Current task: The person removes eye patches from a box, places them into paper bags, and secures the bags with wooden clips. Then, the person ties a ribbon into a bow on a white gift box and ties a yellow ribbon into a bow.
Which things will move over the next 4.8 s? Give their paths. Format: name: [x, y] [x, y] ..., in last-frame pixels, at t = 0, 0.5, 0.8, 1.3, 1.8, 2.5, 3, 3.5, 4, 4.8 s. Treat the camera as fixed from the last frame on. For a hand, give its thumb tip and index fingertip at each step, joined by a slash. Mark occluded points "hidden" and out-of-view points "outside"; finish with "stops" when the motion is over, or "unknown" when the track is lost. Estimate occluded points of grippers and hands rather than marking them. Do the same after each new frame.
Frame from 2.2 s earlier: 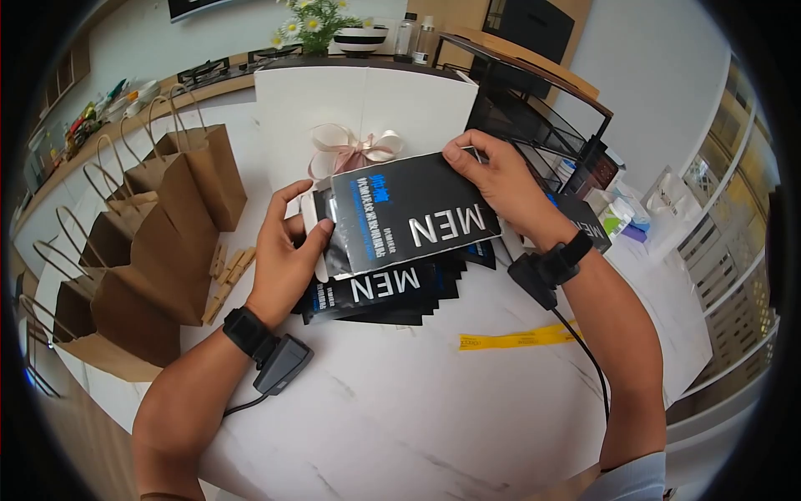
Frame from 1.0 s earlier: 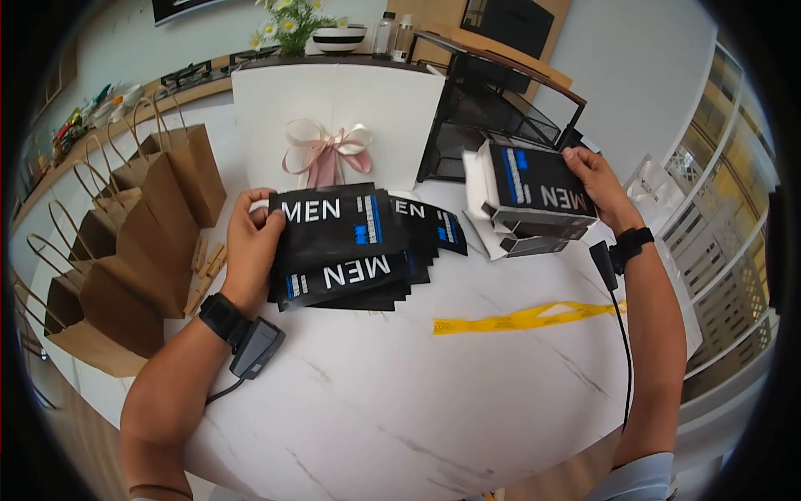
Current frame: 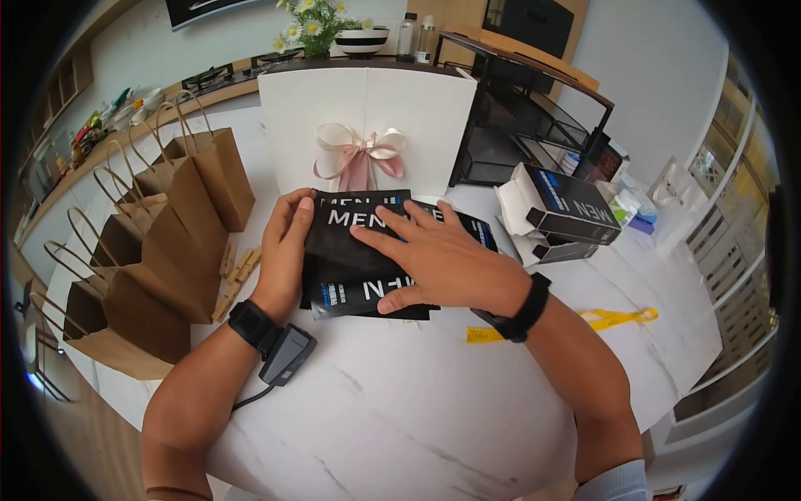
small bunch of black MEN sachets: [357, 235] [374, 226] [356, 247] [370, 245] [381, 292] [398, 341] [374, 329] [379, 327] [378, 315] hidden
pile of black MEN sachets: [382, 281] [381, 268] [384, 268] [383, 274] [383, 328] [399, 377] [405, 366] [400, 371] [384, 370] [398, 369]
left hand: [308, 200]/[317, 195] [336, 217]/[329, 199] [323, 213]/[319, 204] [333, 226]/[323, 212] [356, 264]/[339, 218] [383, 376]/[354, 286] [418, 452]/[437, 363] [413, 458]/[443, 349] [390, 445]/[411, 341] [379, 290]/[390, 249]
right hand: [381, 310]/[360, 228] [371, 312]/[351, 238] [370, 312]/[364, 226] [359, 246]/[370, 199] [367, 306]/[388, 249] [387, 328]/[407, 270] [383, 304]/[397, 268] [420, 315]/[408, 268] [460, 406]/[440, 316] [539, 235]/[515, 201]

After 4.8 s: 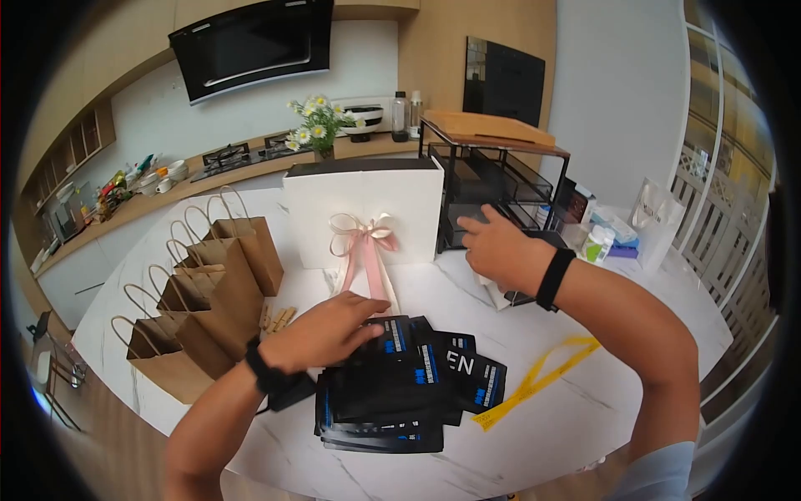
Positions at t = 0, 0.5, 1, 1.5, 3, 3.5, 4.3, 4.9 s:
black MEN eye patch box: [547, 240] [547, 240] [547, 240] [546, 243] [324, 350] [310, 298] [319, 303] [329, 301]
black MEN eye patch sachet: [363, 341] [363, 341] [363, 341] [363, 341] hidden [363, 346] [423, 250] [412, 295]
left hand: [377, 328]/[384, 302] [423, 285]/[421, 279] [415, 312]/[403, 300] [402, 318]/[403, 298] [296, 302]/[321, 301] [262, 288]/[279, 288] [262, 297]/[275, 294] [266, 296]/[281, 293]
right hand: [502, 281]/[480, 258] [491, 270]/[487, 267] [499, 269]/[496, 268] [496, 265]/[492, 261] [398, 350]/[403, 350] [394, 354]/[385, 321] [456, 239]/[457, 237] [427, 280]/[425, 277]

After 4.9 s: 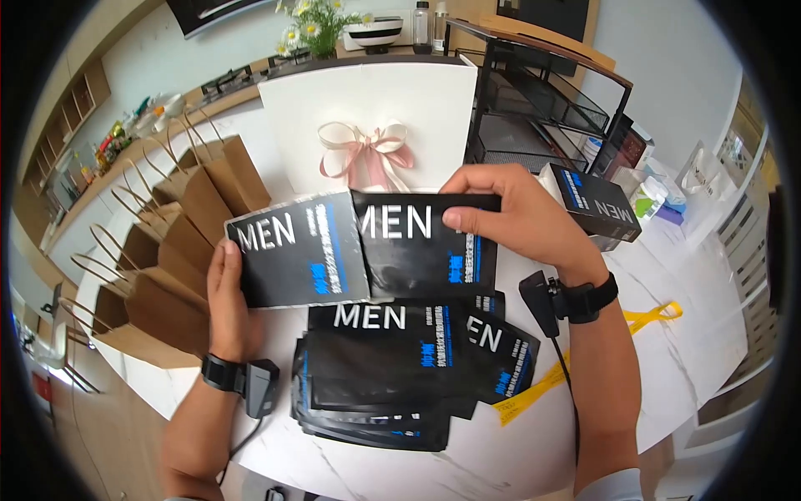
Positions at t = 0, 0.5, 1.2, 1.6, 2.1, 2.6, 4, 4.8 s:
black MEN eye patch box: [298, 250] [302, 262] [305, 272] [283, 246] [277, 250] [279, 250] [301, 275] [286, 253]
black MEN eye patch sachet: [423, 244] [395, 258] hidden hidden hidden hidden hidden hidden
black MEN eye patch sachet: [380, 354] [380, 354] [380, 354] [383, 343] [391, 326] [485, 152] hidden hidden
black MEN eye patch sachet: hidden hidden hidden hidden hidden [400, 343] [400, 343] [441, 265]
left hand: [229, 240]/[252, 233] [230, 244]/[252, 232] [243, 246]/[270, 234] [223, 248]/[248, 237] [218, 247]/[244, 239] [219, 248]/[246, 239] [233, 247]/[263, 235] [220, 246]/[247, 238]
right hand: [448, 219]/[446, 214] [429, 251]/[411, 232] [381, 240]/[397, 243] [419, 347]/[402, 274] [432, 337]/[422, 273] [526, 156]/[526, 141] [377, 256]/[389, 257] [466, 249]/[461, 227]

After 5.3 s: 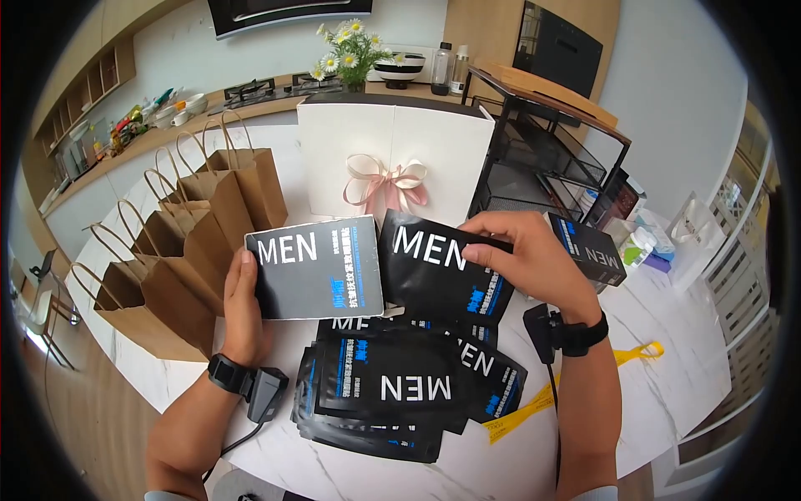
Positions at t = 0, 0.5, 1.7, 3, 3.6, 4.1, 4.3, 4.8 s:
black MEN eye patch box: [314, 269] [320, 275] [317, 268] [318, 269] [330, 285] [325, 277] [320, 271] [309, 263]
black MEN eye patch sachet: [389, 374] [389, 374] [389, 374] [442, 275] [413, 293] hidden hidden hidden
black MEN eye patch sachet: hidden hidden hidden [384, 378] [384, 378] [384, 378] [384, 378] [464, 287]
right hand: [471, 252]/[464, 238] [461, 261]/[454, 248] [429, 335]/[430, 311] [474, 245]/[471, 236] [428, 281]/[428, 267] [411, 303]/[421, 289] [422, 382]/[416, 326] [500, 270]/[491, 251]

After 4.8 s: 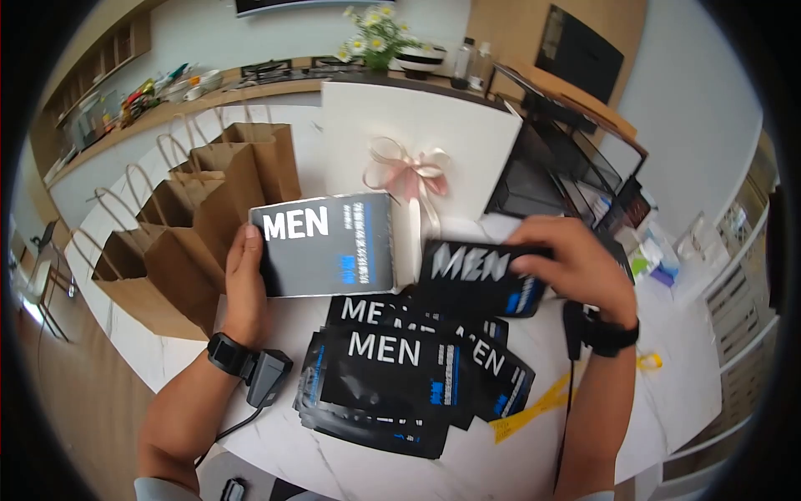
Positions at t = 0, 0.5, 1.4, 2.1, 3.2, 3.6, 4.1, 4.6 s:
black MEN eye patch box: [323, 244] [327, 247] [348, 270] [345, 265] [327, 247] [329, 246] [338, 260] [344, 263]
black MEN eye patch sachet: [482, 281] [467, 251] [452, 284] hidden hidden hidden hidden hidden
black MEN eye patch sachet: [392, 368] [392, 368] [392, 368] [392, 368] [487, 233] [487, 216] [467, 275] [425, 271]
left hand: [247, 225]/[272, 223] [254, 226]/[280, 223] [272, 228]/[300, 225] [268, 227]/[297, 223] [250, 226]/[279, 223] [251, 226]/[278, 221] [262, 228]/[290, 222] [265, 227]/[296, 219]
right hand: [519, 266]/[512, 246] [511, 238]/[503, 229] [464, 262]/[467, 247] [419, 274]/[424, 275] [533, 234]/[528, 222] [527, 218]/[524, 205] [496, 260]/[499, 248] [439, 276]/[437, 271]

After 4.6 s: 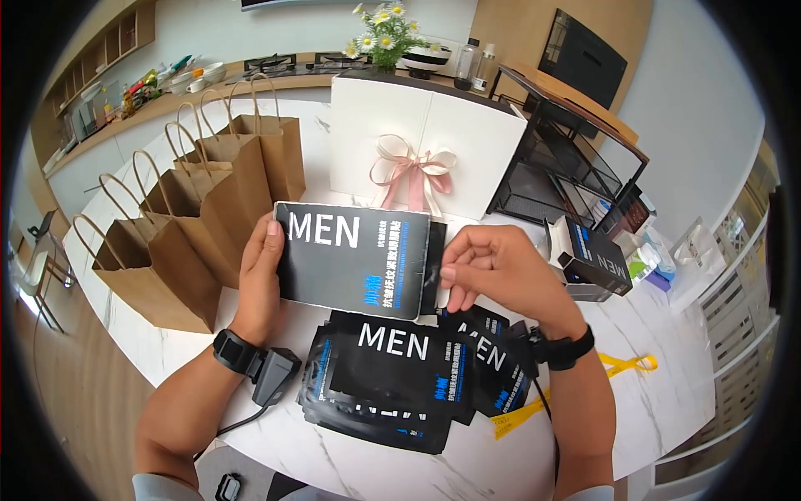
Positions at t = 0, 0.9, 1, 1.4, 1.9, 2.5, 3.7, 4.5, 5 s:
black MEN eye patch box: [352, 258] [333, 236] [331, 235] [332, 239] [342, 253] [344, 258] [331, 242] [332, 241] [348, 263]
black MEN eye patch sachet: [400, 362] [431, 324] [451, 315] [489, 248] [475, 278] [450, 274] hidden hidden hidden
black MEN eye patch sachet: hidden hidden [412, 361] [412, 361] [412, 361] [412, 361] [410, 351] [487, 255] [465, 287]
left hand: [274, 219]/[304, 213] [257, 217]/[285, 214] [257, 214]/[283, 211] [260, 218]/[287, 215] [272, 220]/[298, 214] [273, 221]/[298, 216] [260, 218]/[284, 211] [258, 219]/[281, 212] [277, 221]/[305, 216]
right hand: [447, 272]/[445, 268] [459, 339]/[461, 293] [476, 308]/[478, 277] [525, 239]/[518, 221] [498, 270]/[486, 242] [474, 266]/[475, 251] [443, 364]/[442, 319] [511, 248]/[510, 230] [462, 275]/[471, 247]

